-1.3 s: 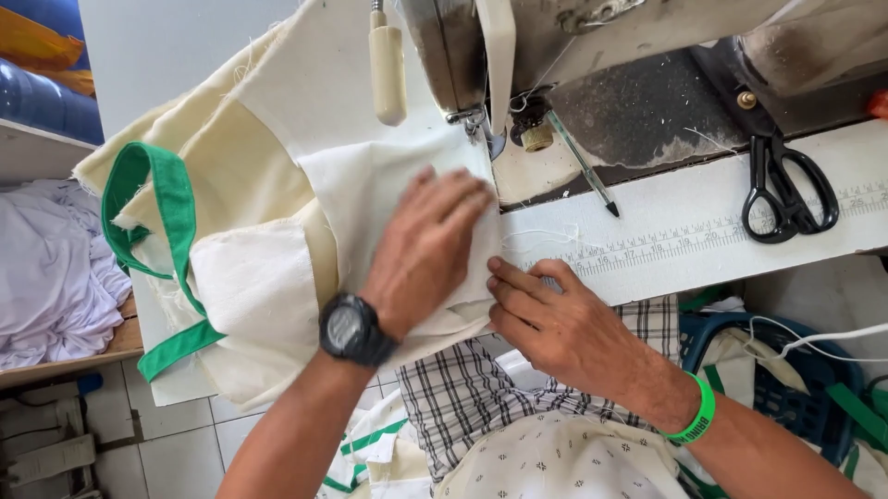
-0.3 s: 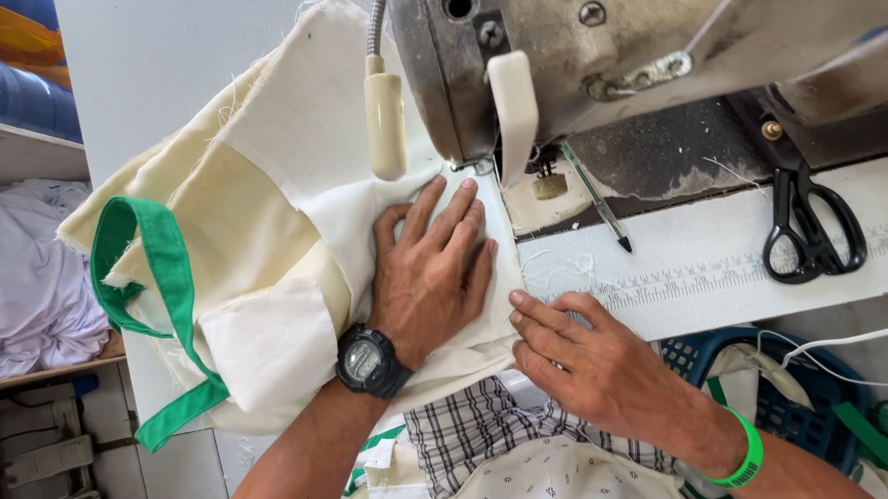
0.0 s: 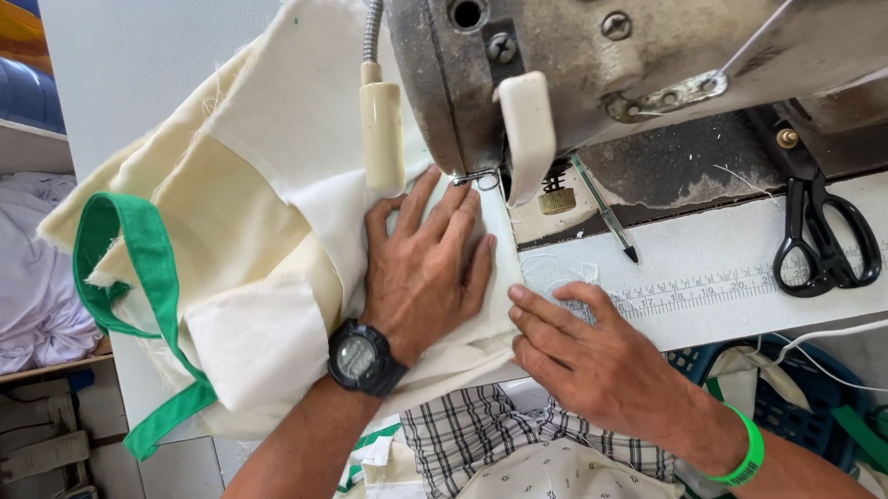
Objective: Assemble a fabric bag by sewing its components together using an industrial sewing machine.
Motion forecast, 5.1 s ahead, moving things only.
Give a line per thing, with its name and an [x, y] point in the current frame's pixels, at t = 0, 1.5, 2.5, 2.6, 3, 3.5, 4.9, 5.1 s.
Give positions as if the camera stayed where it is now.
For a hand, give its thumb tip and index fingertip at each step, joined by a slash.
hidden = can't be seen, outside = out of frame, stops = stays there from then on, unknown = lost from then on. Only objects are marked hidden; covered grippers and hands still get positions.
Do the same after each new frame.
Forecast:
cream and white fabric bag with green straps: [284, 236] [266, 215] [271, 222] [272, 220] [274, 219] [276, 236] [246, 164] [242, 163]
left hand: [487, 236]/[477, 191] [480, 265]/[487, 255] [488, 252]/[493, 251] [488, 254]/[494, 251] [492, 271]/[496, 262] [501, 308]/[497, 279] [467, 221]/[471, 198] [464, 218]/[469, 193]
right hand: [517, 344]/[523, 349] [496, 276]/[489, 264] [504, 308]/[493, 268] [506, 309]/[497, 271] [504, 308]/[490, 266] [503, 318]/[506, 280] [466, 265]/[478, 193] [465, 261]/[475, 189]

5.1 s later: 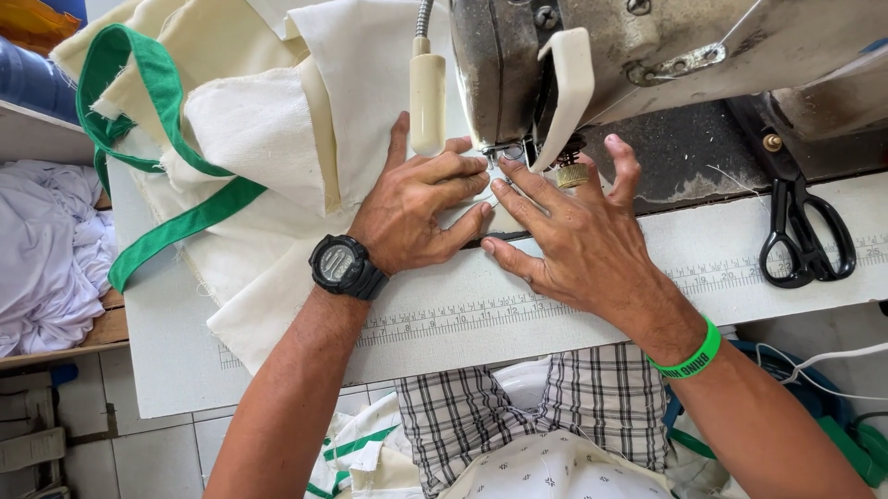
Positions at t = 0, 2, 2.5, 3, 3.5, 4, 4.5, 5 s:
cream and white fabric bag with green straps: [284, 141] [282, 123] [287, 97] [286, 106] [302, 164] [297, 197] [303, 201] [312, 206]
left hand: [486, 207]/[491, 184] [414, 157]/[429, 131] [336, 194]/[339, 127] [387, 149]/[406, 134] [423, 197]/[436, 169] [437, 209]/[441, 170] [456, 238]/[449, 191] [434, 207]/[436, 197]

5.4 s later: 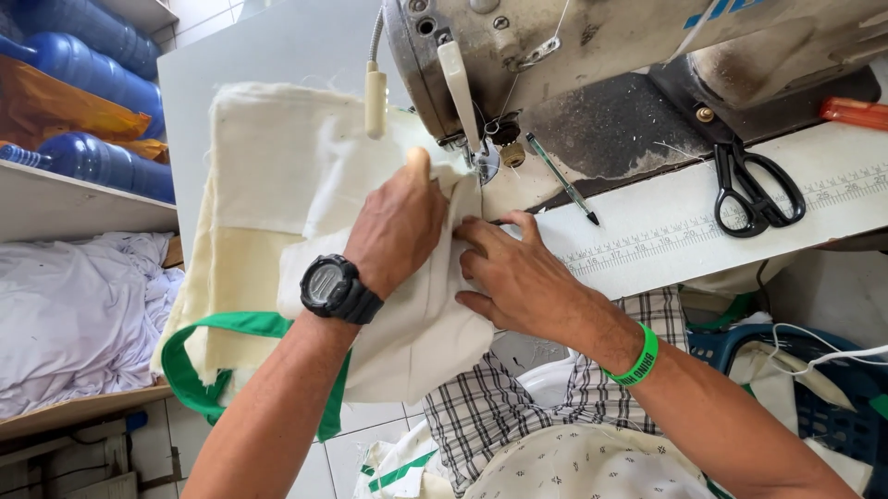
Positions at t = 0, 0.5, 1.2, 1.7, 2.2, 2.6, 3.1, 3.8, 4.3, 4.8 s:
cream and white fabric bag with green straps: [322, 243] [308, 245] [316, 240] [317, 250] [319, 262] [322, 271] [317, 265] [321, 276] [315, 278] [325, 284]
left hand: [430, 185]/[423, 176] [395, 176]/[402, 173] [428, 217]/[434, 202] [459, 217]/[457, 210] [469, 221]/[465, 218] [468, 243]/[472, 247] [456, 224]/[464, 225] [474, 241]/[481, 239] [497, 246]/[485, 270] [465, 198]/[460, 171]
right hand: [457, 294]/[464, 267] [436, 237]/[445, 227] [409, 258]/[432, 256] [399, 285]/[420, 252] [420, 306]/[436, 261] [438, 319]/[439, 287] [476, 282]/[465, 265] [476, 274]/[479, 259] [478, 279]/[488, 261] [483, 278]/[482, 232]

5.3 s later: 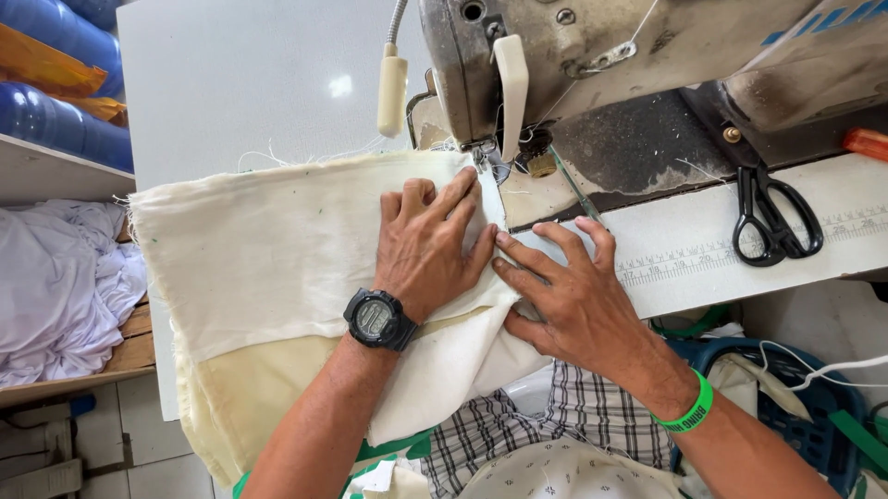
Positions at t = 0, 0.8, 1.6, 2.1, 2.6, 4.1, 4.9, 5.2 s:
cream and white fabric bag with green straps: [319, 298] [322, 296] [333, 297] [337, 303] [341, 279] [371, 337] [355, 304] [340, 299]
left hand: [489, 226]/[476, 186] [488, 213]/[473, 167] [394, 349]/[340, 301] [446, 384]/[381, 327] [419, 333]/[344, 282] [391, 405]/[410, 351] [424, 385]/[435, 324] [438, 384]/[468, 335]
right hand: [499, 306]/[490, 263] [493, 285]/[489, 242] [489, 268]/[491, 230] [502, 283]/[500, 240] [507, 306]/[485, 257] [533, 424]/[509, 348] [441, 387]/[429, 365] [439, 411]/[434, 417]

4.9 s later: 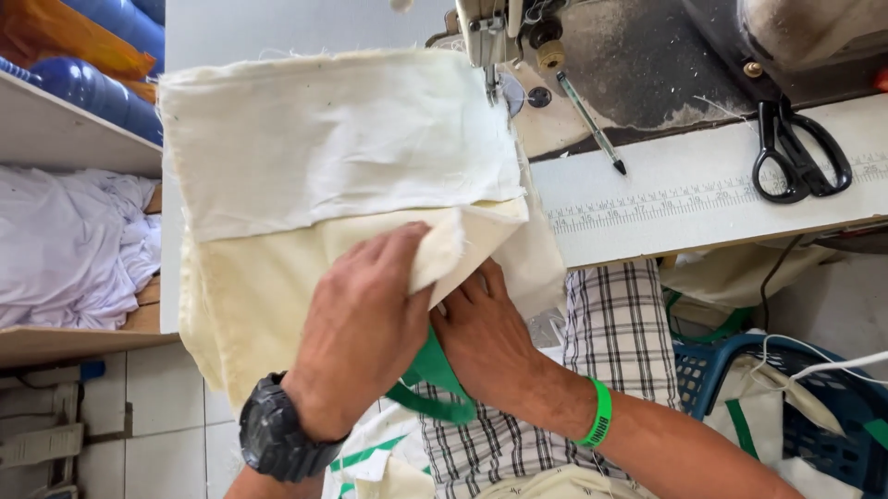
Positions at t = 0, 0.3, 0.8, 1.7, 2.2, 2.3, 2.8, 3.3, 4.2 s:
cream and white fabric bag with green straps: [354, 208] [341, 208] [347, 208] [349, 209] [342, 202] [344, 205] [342, 199] [342, 160] [364, 207]
left hand: [411, 281]/[427, 221] [426, 287]/[458, 241] [462, 349]/[502, 293] [495, 338]/[517, 307] [365, 257]/[349, 292] [382, 276]/[364, 314] [404, 245]/[330, 199] [378, 195]/[278, 144] [507, 335]/[506, 329]
right hand: [431, 314]/[422, 290] [429, 344]/[424, 348] [537, 327]/[536, 293] [535, 346]/[528, 338] [532, 342]/[534, 338] [532, 344]/[536, 338] [528, 342]/[529, 336] [518, 339]/[524, 341] [535, 319]/[535, 311]

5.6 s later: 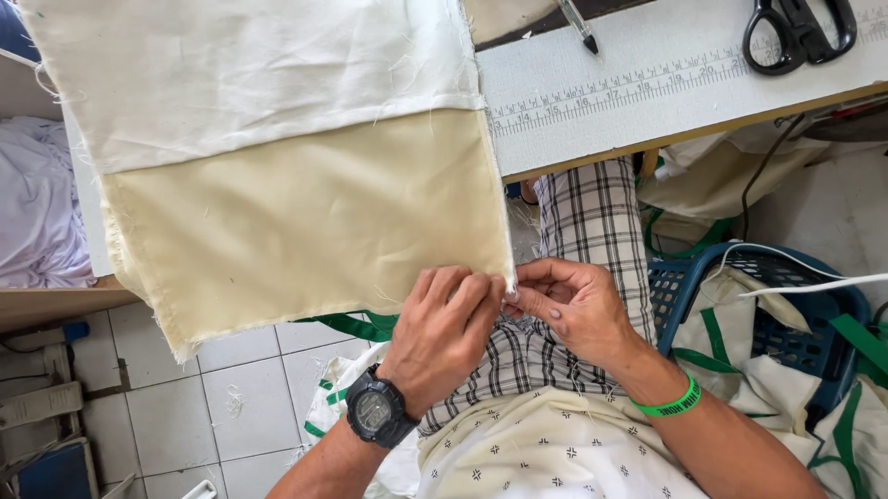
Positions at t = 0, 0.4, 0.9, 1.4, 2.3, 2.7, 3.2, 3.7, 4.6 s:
cream and white fabric bag with green straps: [291, 146] [293, 147] [297, 146] [293, 159] [304, 153] [302, 154] [301, 155] [301, 128] [294, 95]
left hand: [497, 291]/[499, 289] [502, 294]/[504, 284] [505, 309]/[508, 291] [511, 329]/[515, 327] [479, 109]/[467, 54] [480, 112]/[484, 68] [485, 114]/[482, 90] [479, 80]/[477, 52] [466, 66]/[473, 48]
right hand: [511, 298]/[508, 284] [517, 300]/[514, 287] [517, 310]/[529, 277] [521, 227]/[484, 209] [517, 209]/[496, 203] [513, 210]/[496, 204] [515, 223]/[497, 214] [509, 179]/[493, 173] [502, 142]/[480, 136]

